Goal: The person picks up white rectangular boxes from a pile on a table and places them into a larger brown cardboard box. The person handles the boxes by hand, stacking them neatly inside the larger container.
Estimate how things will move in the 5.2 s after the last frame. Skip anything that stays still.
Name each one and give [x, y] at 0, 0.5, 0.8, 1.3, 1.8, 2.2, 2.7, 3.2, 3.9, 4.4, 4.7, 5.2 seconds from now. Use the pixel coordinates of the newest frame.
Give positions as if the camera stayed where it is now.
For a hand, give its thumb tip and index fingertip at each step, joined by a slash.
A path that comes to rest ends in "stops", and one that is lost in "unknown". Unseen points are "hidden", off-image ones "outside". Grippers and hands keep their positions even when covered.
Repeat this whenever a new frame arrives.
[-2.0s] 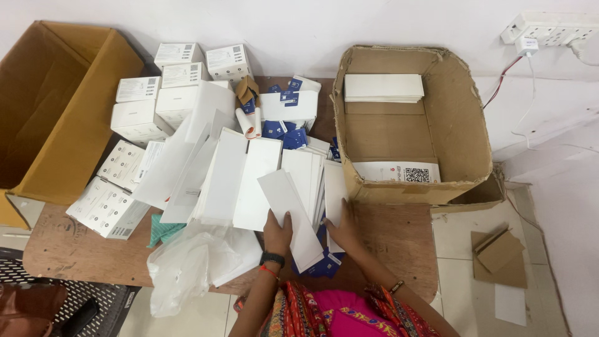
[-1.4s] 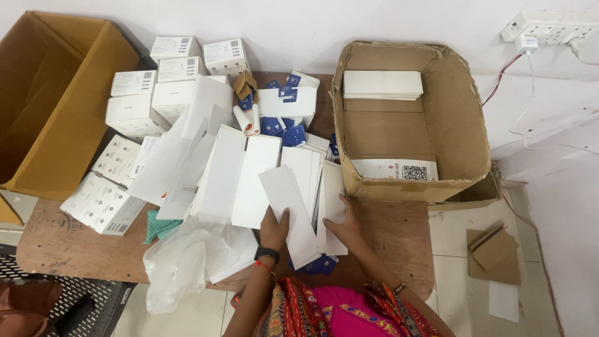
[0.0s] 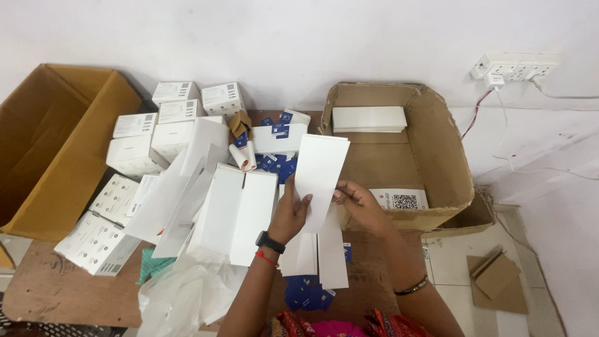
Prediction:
bunch of flat white boxes: [318, 180] [379, 132] [375, 123] [370, 112] stops
bunch of flat white boxes: hidden hidden hidden hidden [294, 208] [297, 213] [275, 220] [261, 228] [264, 232] [253, 240] [254, 240] [262, 240]
left hand: [309, 198]/[295, 172] [358, 175]/[337, 151] [351, 188]/[342, 162] [346, 187]/[348, 166] [305, 208]/[297, 194] [297, 232]/[280, 218] [281, 240]/[277, 236] [263, 245]/[260, 241] [267, 243]/[266, 242] [252, 246]/[249, 245] [254, 246]/[251, 245] [260, 246]/[259, 246]
right hand: [336, 193]/[331, 188] [393, 139]/[392, 140] [380, 129]/[379, 129] [374, 119]/[374, 127] [338, 205]/[332, 208] [302, 257]/[307, 234] [303, 250]/[310, 229] [285, 256]/[298, 221] [273, 284]/[271, 249] [282, 267]/[295, 225] [286, 267]/[298, 225] [291, 249]/[302, 218]

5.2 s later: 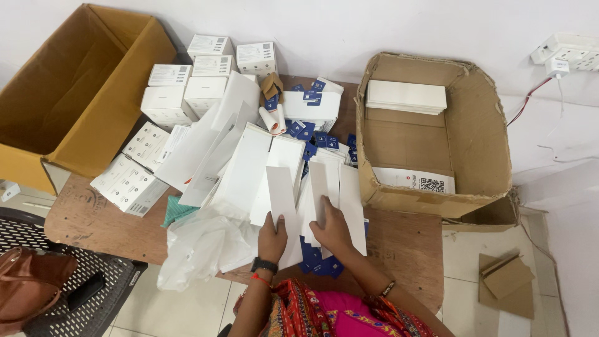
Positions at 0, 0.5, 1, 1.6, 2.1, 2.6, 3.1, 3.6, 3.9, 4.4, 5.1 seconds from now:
bunch of flat white boxes: [284, 211] [297, 212] [333, 193] [376, 159] [419, 112] [407, 98] stops
bunch of flat white boxes: hidden hidden hidden hidden hidden hidden hidden [350, 205] [345, 202] [341, 212] [271, 206]
left hand: [281, 216]/[279, 216] [292, 210]/[291, 209] [320, 210]/[315, 195] [351, 175]/[347, 145] [391, 197]/[384, 177] [387, 196]/[382, 183] [381, 196]/[384, 176] [330, 218]/[330, 206] [332, 228]/[330, 216] [331, 222]/[331, 221] [262, 224]/[265, 221]
right hand: [312, 223]/[325, 195] [304, 227]/[300, 210] [331, 210]/[332, 200] [384, 174]/[380, 174] [424, 120]/[424, 122] [408, 104]/[405, 113] [409, 95]/[404, 102] [340, 232]/[355, 214] [334, 237]/[350, 211] [334, 245]/[338, 223] [329, 220]/[344, 212]

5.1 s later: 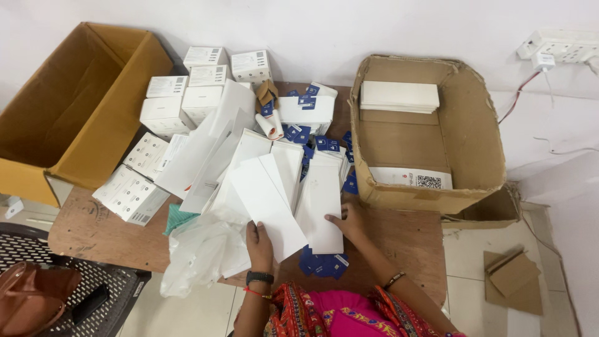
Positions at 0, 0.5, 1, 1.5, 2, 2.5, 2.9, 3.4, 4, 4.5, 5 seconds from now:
bunch of flat white boxes: [269, 206] [278, 203] [336, 195] [395, 217] [408, 200] [424, 112] [401, 97] [396, 87] stops
bunch of flat white boxes: hidden hidden hidden [335, 194] [335, 194] [335, 194] [335, 194] [335, 194] [338, 204] [331, 196] [362, 208]
left hand: [260, 223]/[263, 221] [269, 220]/[271, 221] [318, 213]/[324, 209] [366, 224]/[367, 218] [381, 205]/[382, 195] [379, 173]/[376, 156] [376, 190]/[380, 172] [371, 193]/[378, 175] [323, 198]/[315, 185] [325, 205]/[322, 202] [342, 214]/[343, 210]
right hand: [326, 217]/[341, 209] [344, 211]/[346, 212] [349, 200]/[350, 187] [400, 226]/[399, 210] [418, 215]/[411, 211] [438, 120]/[434, 124] [404, 105]/[403, 106] [392, 98]/[389, 115] [346, 213]/[347, 207] [325, 231]/[333, 208] [372, 223]/[365, 215]

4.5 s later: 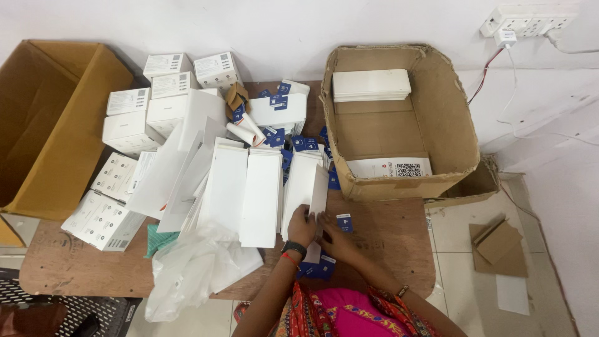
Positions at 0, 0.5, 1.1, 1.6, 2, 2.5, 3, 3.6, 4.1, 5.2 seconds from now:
bunch of flat white boxes: [317, 201] [349, 214] [362, 211] [401, 128] [386, 91] [373, 80] stops
bunch of flat white boxes: hidden [302, 194] [302, 194] [302, 194] [302, 194] [302, 194] [302, 194] [306, 192] [317, 209] [323, 212]
left hand: [313, 212]/[309, 208] [328, 224]/[330, 219] [345, 218]/[347, 209] [347, 153]/[354, 147] [368, 179]/[362, 177] [368, 183]/[360, 180] [350, 178]/[355, 164] [319, 219]/[306, 197] [312, 211]/[293, 193] [313, 212]/[292, 201]
right hand: [315, 239]/[320, 214] [360, 227]/[353, 220] [370, 224]/[370, 216] [412, 144]/[408, 144] [389, 99]/[388, 100] [373, 89]/[372, 100] [372, 124]/[365, 134] [332, 202]/[325, 199] [332, 205]/[328, 205] [332, 206]/[328, 203]

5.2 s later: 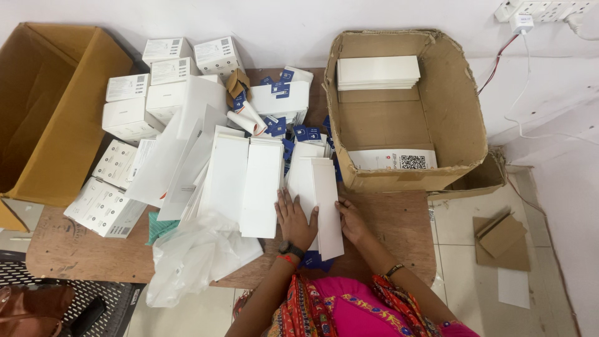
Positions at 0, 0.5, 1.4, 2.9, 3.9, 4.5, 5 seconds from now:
bunch of flat white boxes: [326, 208] [336, 204] [353, 195] [378, 63] stops
bunch of flat white boxes: hidden [301, 183] [301, 183] [301, 183] [319, 201] [328, 209] [325, 211]
left hand: [316, 208]/[294, 195] [324, 216]/[320, 209] [348, 197]/[348, 182] [356, 186]/[358, 176] [325, 220]/[314, 198] [309, 227]/[311, 209] [311, 217]/[302, 200]
right hand: [335, 201]/[331, 198] [349, 209]/[344, 200] [371, 206]/[367, 199] [376, 69]/[367, 88] [334, 201]/[330, 201] [339, 200]/[334, 201] [336, 203]/[337, 199]

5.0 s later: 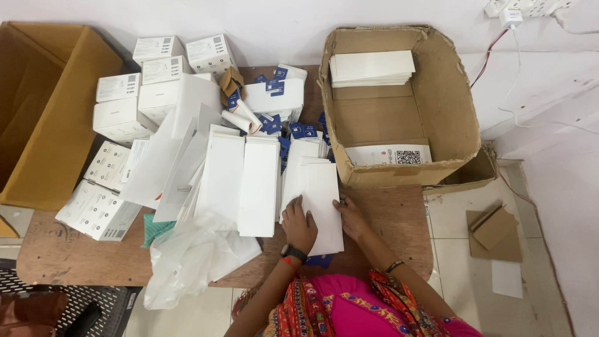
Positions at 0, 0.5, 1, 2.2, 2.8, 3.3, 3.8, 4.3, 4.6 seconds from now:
bunch of flat white boxes: [323, 208] [335, 201] [359, 203] [377, 68] [372, 56] [373, 53] [373, 61] stops
bunch of flat white boxes: hidden [299, 178] [299, 178] [299, 178] [299, 178] [299, 178] [299, 178] [316, 202] [319, 204]
left hand: [309, 215]/[300, 198] [319, 206]/[316, 208] [339, 215]/[338, 208] [358, 185]/[359, 167] [358, 189]/[358, 172] [356, 188]/[360, 169] [309, 194]/[291, 173] [313, 208]/[299, 189] [319, 214]/[306, 194]
right hand: [334, 200]/[334, 196] [352, 208]/[348, 200] [361, 218]/[359, 209] [378, 75]/[376, 78] [346, 78]/[356, 91] [344, 75]/[350, 87] [330, 191]/[324, 190] [332, 201]/[330, 197] [330, 202]/[330, 197]

